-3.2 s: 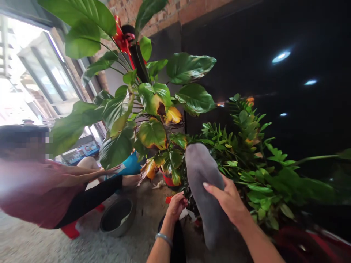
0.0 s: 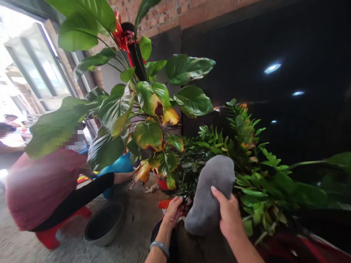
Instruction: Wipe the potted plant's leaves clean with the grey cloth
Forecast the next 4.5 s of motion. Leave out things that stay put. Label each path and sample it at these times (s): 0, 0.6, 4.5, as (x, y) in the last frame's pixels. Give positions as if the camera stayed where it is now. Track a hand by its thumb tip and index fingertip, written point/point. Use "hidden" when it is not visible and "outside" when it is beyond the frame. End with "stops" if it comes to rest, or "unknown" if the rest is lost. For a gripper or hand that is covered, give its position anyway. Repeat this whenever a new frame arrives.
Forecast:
grey cloth: hidden (213, 196) (195, 185)
left hand: (185, 196)/(182, 200) (184, 197)/(181, 201) (186, 197)/(187, 188)

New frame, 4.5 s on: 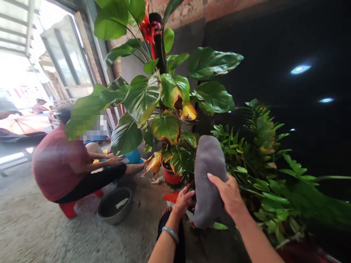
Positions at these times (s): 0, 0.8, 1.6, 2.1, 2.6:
grey cloth: (210, 181) (219, 225) (222, 186) (227, 194) (223, 181)
right hand: (207, 179)/(206, 178) (227, 203)/(224, 208) (226, 181)/(226, 184) (228, 187)/(230, 188) (224, 176)/(227, 177)

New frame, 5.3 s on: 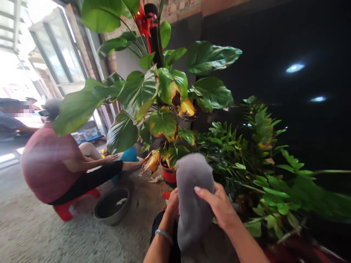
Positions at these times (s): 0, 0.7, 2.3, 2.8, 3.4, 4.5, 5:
grey cloth: (194, 197) (202, 226) (202, 200) (221, 203) (220, 187) (230, 184) (232, 180)
right hand: (194, 190)/(192, 188) (203, 222)/(199, 214) unknown

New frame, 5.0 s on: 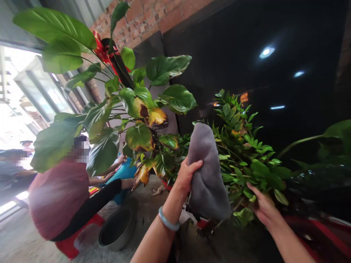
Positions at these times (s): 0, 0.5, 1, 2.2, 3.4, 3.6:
grey cloth: (206, 174) (206, 185) (200, 207) (191, 188) (177, 220) (177, 224)
left hand: (207, 166)/(203, 159) (209, 180)/(206, 171) (204, 193)/(203, 182) (194, 186)/(191, 176) (179, 195)/(178, 194) (175, 207)/(173, 205)

